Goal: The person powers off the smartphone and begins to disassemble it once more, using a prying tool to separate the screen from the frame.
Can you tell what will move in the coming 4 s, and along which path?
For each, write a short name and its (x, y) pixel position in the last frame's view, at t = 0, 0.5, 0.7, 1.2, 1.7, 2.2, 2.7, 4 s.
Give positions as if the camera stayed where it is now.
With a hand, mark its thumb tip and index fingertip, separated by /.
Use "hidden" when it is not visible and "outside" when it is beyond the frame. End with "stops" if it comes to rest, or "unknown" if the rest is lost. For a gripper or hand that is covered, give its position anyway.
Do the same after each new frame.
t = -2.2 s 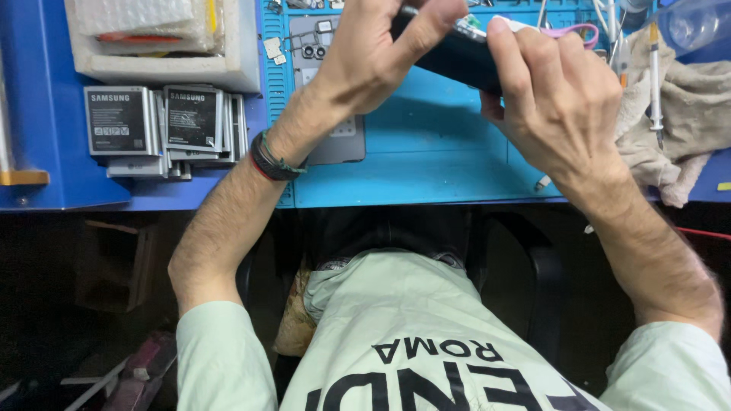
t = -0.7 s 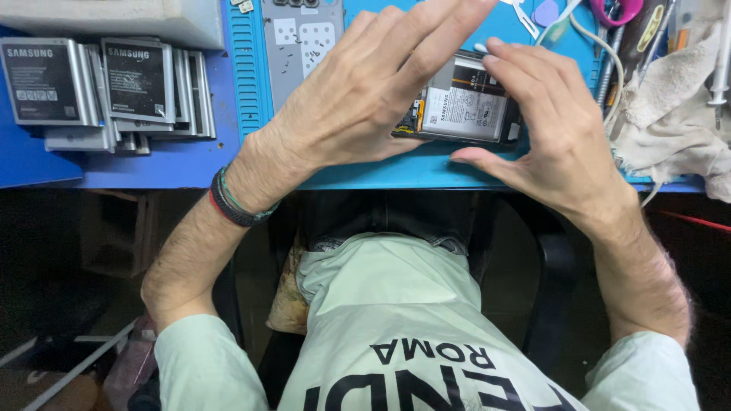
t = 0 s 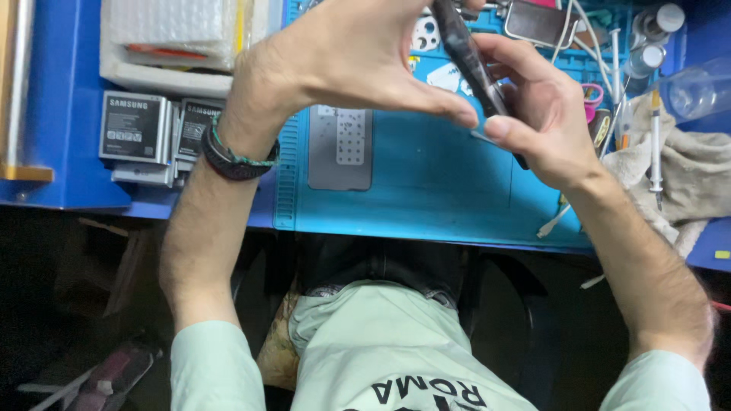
black smartphone with back cover removed: (477, 75) (515, 55) (517, 55) (510, 64) (499, 73) (511, 67) stops
left hand: (476, 123)/(470, 23) (495, 102)/outside (491, 93)/outside (480, 110)/outside (445, 46)/outside (472, 105)/outside (485, 133)/(455, 1) (458, 55)/outside
right hand: (488, 133)/(475, 49) (571, 50)/(472, 56) (574, 43)/(467, 45) (567, 49)/(476, 46) (550, 60)/(454, 72) (565, 52)/(469, 65) (563, 49)/(461, 56) (571, 51)/(465, 61)

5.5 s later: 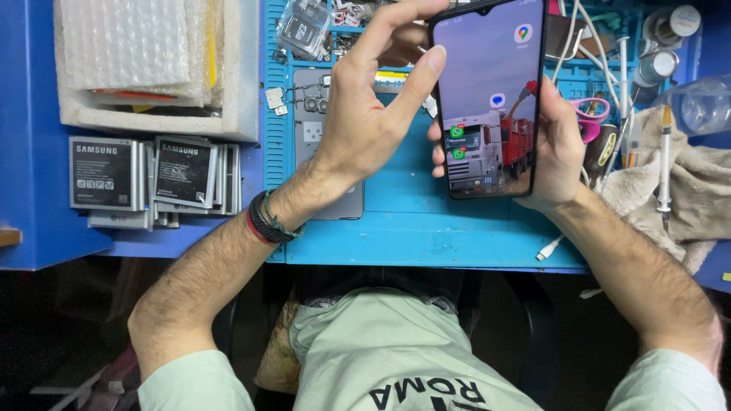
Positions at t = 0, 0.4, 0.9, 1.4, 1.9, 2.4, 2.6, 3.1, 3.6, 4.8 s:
black smartphone with back cover removed: (489, 98) (490, 99) (488, 100) (482, 100) (459, 120) (487, 102) (483, 104) (481, 104) stops
left hand: (438, 63)/(441, 18) (435, 60)/(440, 18) (436, 61)/(438, 19) (451, 97)/(440, 21) (465, 110)/(450, 30) (456, 110)/(442, 14) (452, 93)/(442, 19) (438, 80)/(447, 22) (462, 109)/(446, 16) (439, 74)/(437, 19)
right hand: (549, 86)/(447, 90) (551, 87)/(448, 91) (544, 83)/(441, 104) (538, 86)/(444, 98) (511, 101)/(428, 128) (546, 81)/(450, 89) (541, 84)/(446, 95) (539, 87)/(439, 93) (529, 92)/(441, 98) (533, 91)/(438, 102)

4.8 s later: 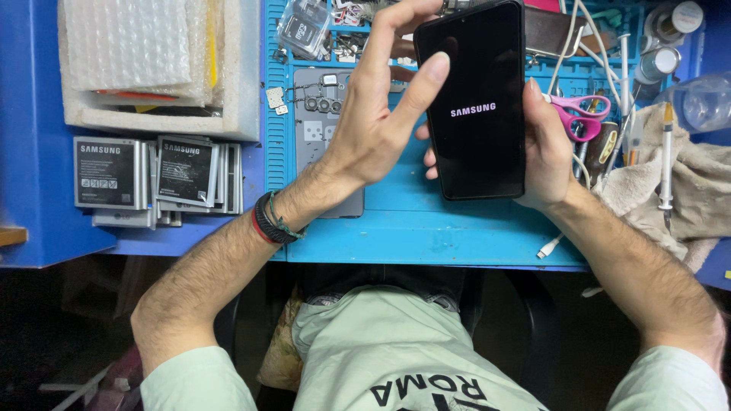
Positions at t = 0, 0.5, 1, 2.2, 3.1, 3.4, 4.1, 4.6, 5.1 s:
black smartphone with back cover removed: (475, 103) (466, 184) (456, 201) (451, 199) (452, 188) (453, 188) (461, 195) stops
white cotton swab: hidden hidden hidden (493, 148) (493, 148) (493, 148) (493, 148) (493, 148) (532, 160)
left hand: (438, 71)/(436, 17) (372, 41)/(400, 19) unknown
right hand: (533, 88)/(438, 100) (461, 213)/(448, 157) (425, 230)/(453, 163) (427, 235)/(448, 166) (432, 234)/(451, 160) (428, 232)/(450, 159) (589, 172)/(611, 149) (536, 151)/(522, 146) (559, 153)/(568, 149)

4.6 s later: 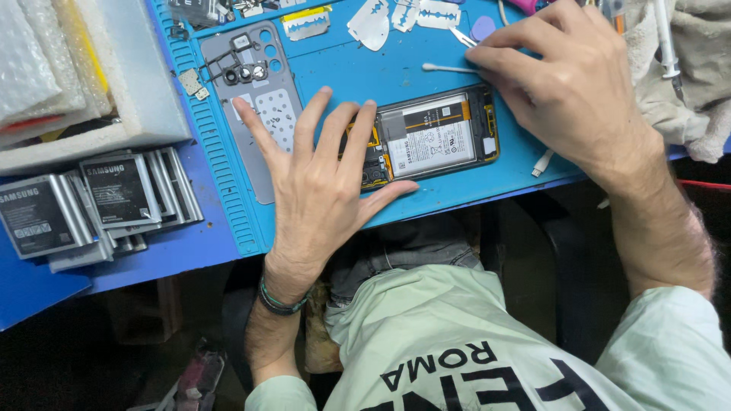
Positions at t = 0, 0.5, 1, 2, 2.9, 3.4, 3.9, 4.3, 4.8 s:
black smartphone with back cover removed: (418, 137) (416, 136) (418, 151) (414, 120) (437, 125) (480, 129) (390, 132) (330, 142) (354, 148)
white cotton swab: (456, 69) (492, 71) (487, 75) stops
left hand: (427, 186)/(368, 113) (428, 182)/(353, 109) (429, 188)/(358, 128) (407, 152)/(408, 57) (466, 179)/(404, 48) (384, 168)/(387, 150) (344, 177)/(245, 60) (373, 147)/(299, 105) (387, 159)/(324, 129)
right hand: (496, 58)/(478, 58) (523, 53)/(530, 44) (466, 108)/(474, 66) (432, 188)/(387, 163) (466, 113)/(475, 22) (546, 122)/(545, 93) (468, 154)/(481, 150) (479, 174)/(498, 130) (594, 49)/(610, 59)

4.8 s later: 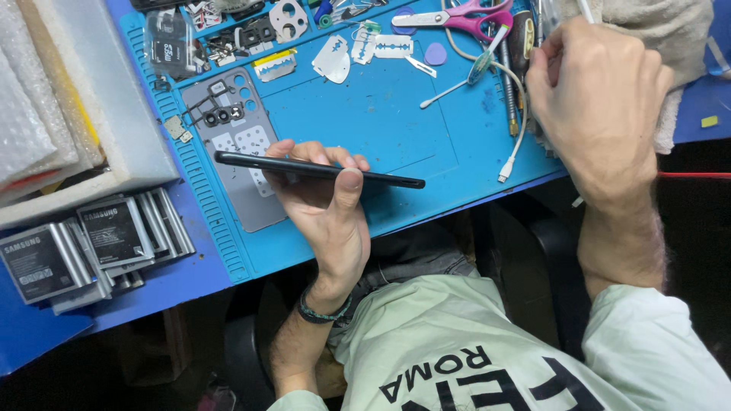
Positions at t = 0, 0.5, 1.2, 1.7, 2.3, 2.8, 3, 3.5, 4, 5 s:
black smartphone with back cover removed: (320, 170) (315, 166) (317, 158) (317, 158) (321, 161) (315, 161) (315, 159) (305, 159) (306, 158) (301, 172)
metal spatula prying tool: hidden (584, 51) (517, 169) (530, 181) (544, 169) (530, 225) (525, 234) (510, 240) (474, 247) (459, 260)
left hand: (353, 177)/(295, 156) (347, 173)/(291, 160) (349, 163)/(302, 157) (357, 162)/(300, 154) (366, 163)/(315, 162) (360, 160)/(310, 156) (362, 160)/(315, 158) (351, 158)/(316, 160) (359, 158)/(317, 152) (307, 156)/(248, 155)
right hand: (541, 60)/(556, 67) (609, 34)/(558, 70) (458, 170)/(472, 152) (450, 174)/(466, 172) (438, 175)/(462, 171) (441, 192)/(454, 190) (434, 190)/(447, 193) (415, 193)/(441, 199) (394, 194)/(408, 201) (390, 203)/(392, 214)

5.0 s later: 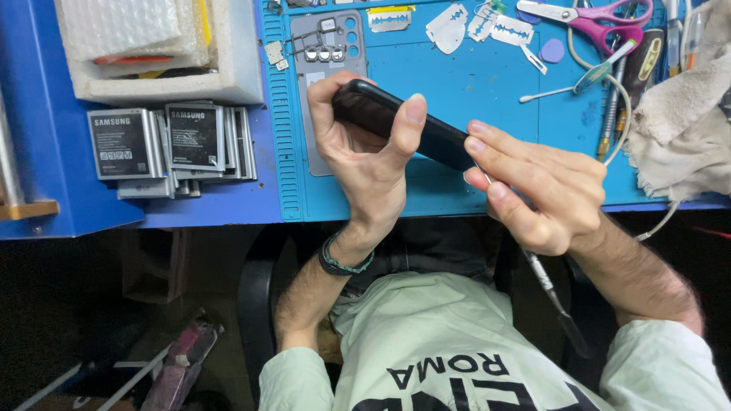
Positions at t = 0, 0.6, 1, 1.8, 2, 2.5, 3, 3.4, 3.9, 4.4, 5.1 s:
black smartphone with back cover removed: (405, 126) (390, 124) (390, 125) (421, 131) (422, 133) (434, 131) (438, 135) (431, 127) (436, 128) (436, 128) (430, 127)
metal spatula prying tool: (530, 257) (513, 248) (498, 247) (566, 264) (565, 269) (673, 155) (537, 130) stops
purple plastic opening pick: (552, 50) (552, 50) (552, 50) (552, 50) (552, 50) (552, 50) (552, 50) (556, 53) (561, 56) (541, 83) (504, 132)
left hand: (419, 111)/(360, 95) (422, 113)/(360, 101) (422, 120)/(367, 107) (413, 111)/(358, 95) (419, 115)/(360, 99) (412, 117)/(358, 105) (420, 120)/(364, 106) (416, 111)/(362, 89) stops
right hand: (481, 181)/(490, 190) (443, 166)/(460, 174) (455, 165)/(439, 141) (508, 183)/(524, 199) (510, 188)/(527, 203) (559, 145)/(584, 151) (571, 132)/(600, 103) (573, 52)/(562, 56) (569, 65)/(565, 45) (566, 44)/(562, 37) (516, 138)/(516, 124)

